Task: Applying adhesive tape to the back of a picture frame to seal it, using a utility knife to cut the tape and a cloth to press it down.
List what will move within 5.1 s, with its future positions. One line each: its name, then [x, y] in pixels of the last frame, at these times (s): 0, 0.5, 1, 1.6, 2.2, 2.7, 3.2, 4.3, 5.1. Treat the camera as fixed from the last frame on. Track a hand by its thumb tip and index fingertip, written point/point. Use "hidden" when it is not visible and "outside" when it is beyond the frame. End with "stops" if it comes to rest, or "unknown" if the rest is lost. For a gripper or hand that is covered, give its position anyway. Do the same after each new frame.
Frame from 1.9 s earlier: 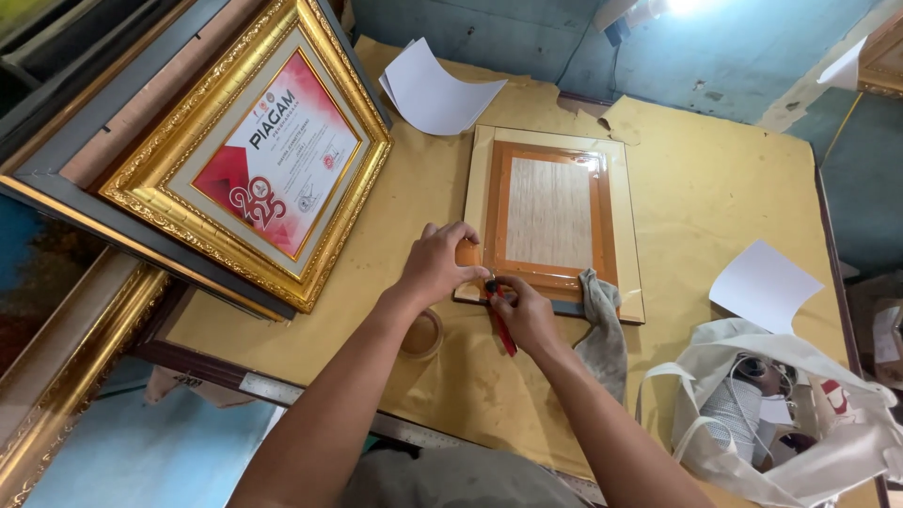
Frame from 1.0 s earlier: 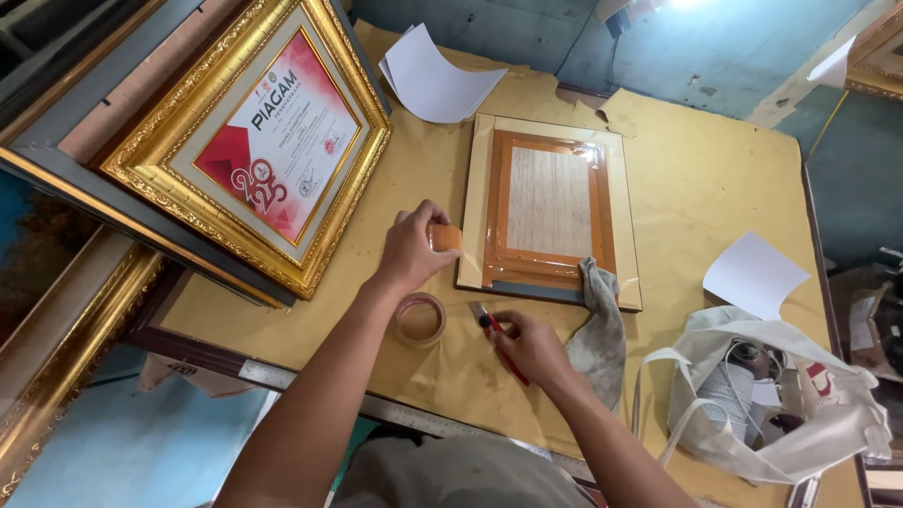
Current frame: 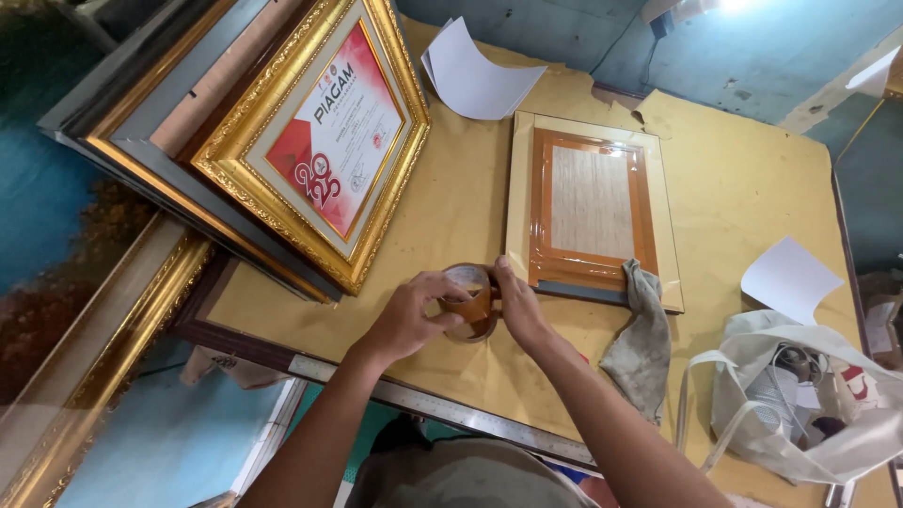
orange-brown tape roll: [467, 289] [414, 279] stops
tan tape roll: [471, 325] [469, 315] [508, 288] [528, 269] [550, 293] [576, 291] [568, 294] [546, 283] [491, 261]
grey cloth: [641, 343] [648, 311] [591, 333] [587, 364] [609, 358] stops
left hand: [464, 322]/[470, 296] [453, 340]/[462, 307] [519, 314]/[512, 278] [537, 274]/[534, 253] [536, 258]/[567, 278] [576, 317]/[576, 308] [592, 312]/[603, 277] [564, 312]/[556, 302] [513, 286]/[499, 249]
right hand: [490, 249]/[474, 266] [593, 306]/[607, 295] [575, 366]/[569, 341] [576, 330]/[575, 297] [568, 324]/[596, 267] [593, 273]/[583, 262] [566, 327]/[575, 262] [565, 313]/[585, 265] [640, 279]/[652, 269]

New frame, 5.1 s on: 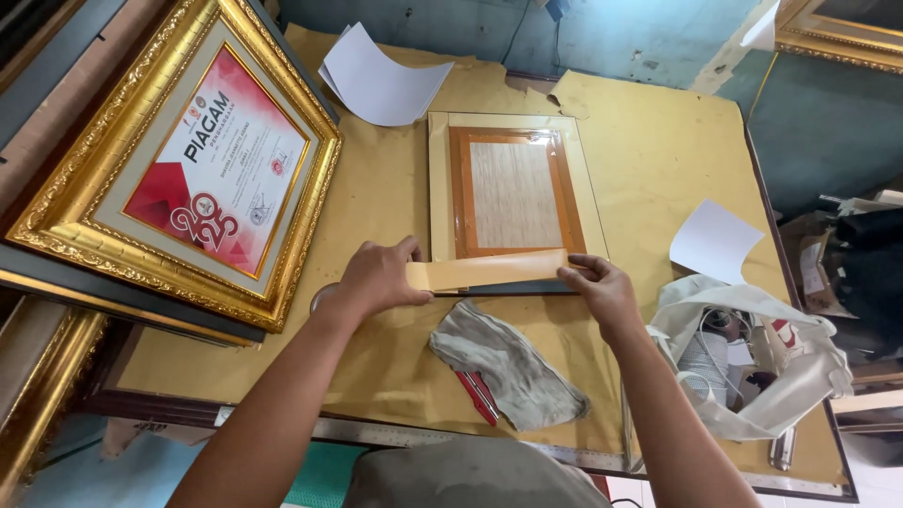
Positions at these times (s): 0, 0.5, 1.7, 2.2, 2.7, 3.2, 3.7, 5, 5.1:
tan tape roll: [413, 277] [428, 281] [440, 280] [440, 280] hidden hidden hidden hidden hidden
left hand: [431, 302]/[414, 265] [437, 299]/[435, 281] [443, 294]/[443, 281] [441, 295]/[442, 280] [440, 296]/[437, 283] [438, 293]/[440, 280] [433, 293]/[438, 282] [440, 282]/[435, 285] [440, 282]/[434, 285]
right hand: [561, 272]/[574, 259] [590, 277]/[594, 277] [594, 280]/[597, 280] [594, 285]/[609, 278] stops

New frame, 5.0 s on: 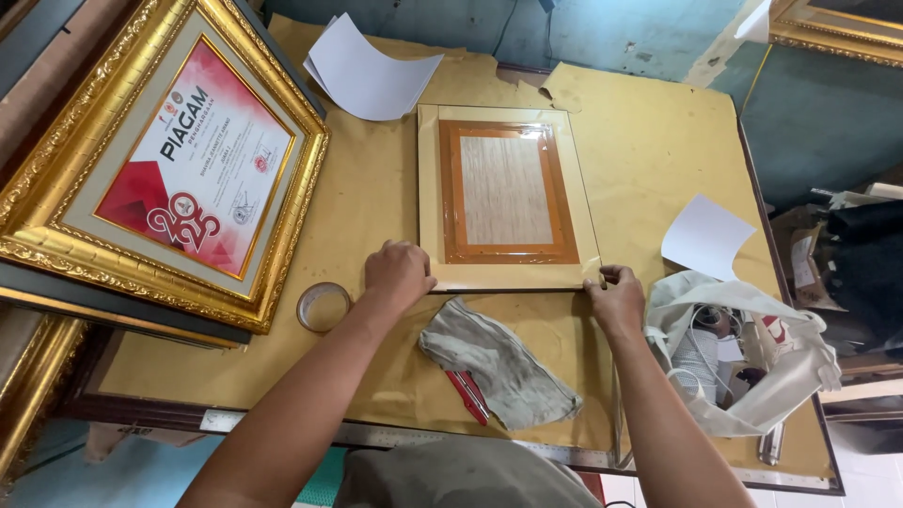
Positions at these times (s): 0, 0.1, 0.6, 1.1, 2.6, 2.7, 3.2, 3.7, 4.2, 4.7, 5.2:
grey cloth: [498, 364] [498, 364] [498, 364] [496, 365] [577, 331] [575, 333] [579, 330] [510, 314] [547, 318] [590, 334] [588, 336]
left hand: [428, 280]/[423, 283] [428, 280]/[422, 283] [424, 282]/[420, 282] [422, 272]/[417, 273] [418, 270]/[418, 271] [418, 271]/[417, 272] [417, 271]/[418, 272] [424, 260]/[438, 251] [425, 257]/[432, 253] [429, 275]/[435, 248] [429, 279]/[433, 248]
right hand: [589, 281]/[606, 272] [589, 282]/[606, 272] [591, 283]/[607, 272] [451, 329]/[442, 318] [517, 304]/[530, 263] [514, 307]/[520, 266] [537, 319]/[547, 272] [442, 299]/[438, 270] [524, 304]/[529, 257] [586, 297]/[585, 263] [586, 300]/[583, 267]

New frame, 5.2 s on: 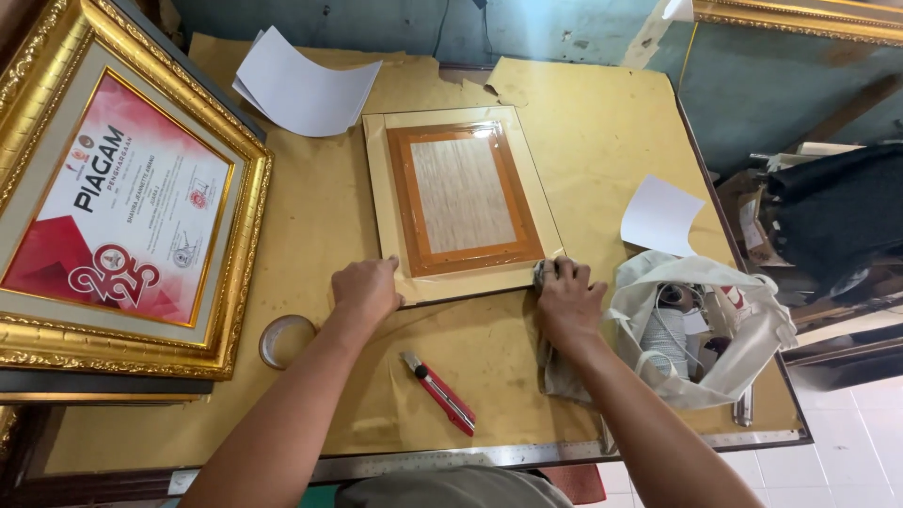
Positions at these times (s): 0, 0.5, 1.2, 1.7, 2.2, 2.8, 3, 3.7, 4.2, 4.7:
red utility knife: [440, 394] [440, 394] [440, 394] [440, 394] [440, 394] [436, 356] [423, 312] [411, 305] [410, 303] [404, 305]
grey cloth: [562, 333] [554, 323] [486, 316] [547, 309] [568, 318] [568, 333] stops
left hand: [396, 297]/[396, 265] [396, 297]/[397, 264] [393, 281]/[402, 270] [395, 295]/[398, 266] [394, 285]/[397, 272] [391, 279]/[395, 281] [390, 282]/[393, 282] [390, 281]/[393, 282] [391, 278]/[392, 282] [396, 271]/[391, 280]
right hand: [556, 296]/[549, 264] [546, 305]/[544, 259] [416, 314]/[406, 283] [535, 315]/[525, 271] [551, 326]/[560, 285] [425, 372]/[442, 368] [415, 329]/[427, 332] [408, 320]/[423, 322] [408, 319]/[422, 321] [411, 326]/[425, 334]

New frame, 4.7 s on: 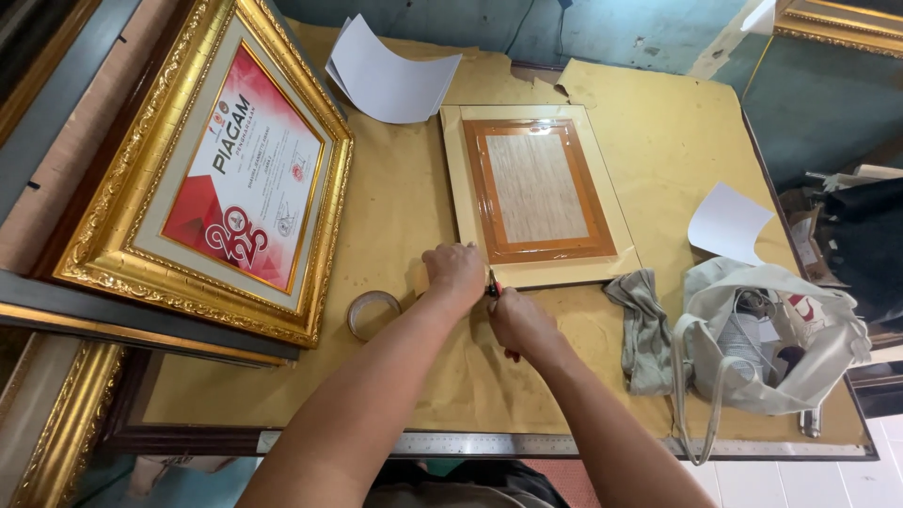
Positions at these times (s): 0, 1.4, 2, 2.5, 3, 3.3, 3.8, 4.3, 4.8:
tan tape roll: [420, 279] [464, 336] [447, 343] [433, 348] stops
red utility knife: [495, 288] [521, 346] stops
grey cloth: [643, 330] [643, 330] [643, 330] [654, 316] [603, 329] [583, 318] [597, 318] [635, 326] [630, 323]
left hand: [473, 257]/[465, 266] [494, 346]/[483, 341] [493, 319]/[478, 281] [473, 319]/[476, 272] [475, 314]/[483, 276] [469, 318]/[484, 275] [471, 324]/[482, 275] [568, 313]/[570, 268] [583, 334]/[572, 277]
right hand: [499, 309]/[507, 318] [516, 320]/[514, 304] [499, 308]/[489, 273] [605, 293]/[624, 263] [533, 325]/[522, 282] [522, 323]/[498, 289] [537, 315]/[519, 283] [587, 315]/[589, 269] [615, 304]/[629, 271]

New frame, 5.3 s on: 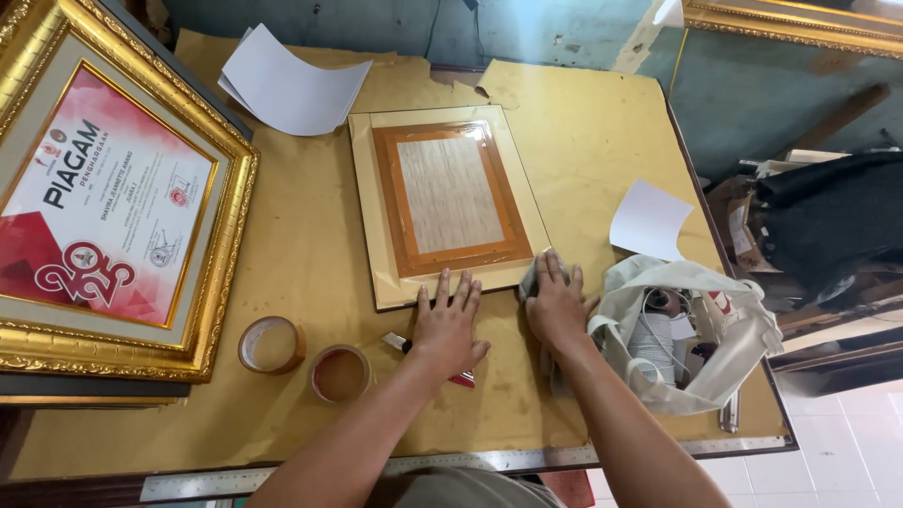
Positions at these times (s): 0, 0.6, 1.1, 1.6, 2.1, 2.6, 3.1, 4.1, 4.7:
grey cloth: [550, 319] [542, 317] [475, 304] [526, 305] [451, 291] [460, 302] [420, 203] [499, 209] [540, 330]
left hand: [487, 347]/[477, 287] [465, 321]/[449, 292] [400, 327]/[391, 282] [404, 329]/[389, 283] [387, 327]/[390, 296] [380, 299]/[389, 288] [389, 237]/[372, 217] [400, 240]/[379, 216] [399, 252]/[374, 225]
right hand: [536, 302]/[540, 256] [520, 293]/[514, 245] [411, 325]/[396, 269] [501, 294]/[497, 246] [400, 285]/[389, 245] [405, 295]/[396, 263] [375, 192]/[373, 168] [494, 186]/[509, 167] [531, 315]/[552, 285]

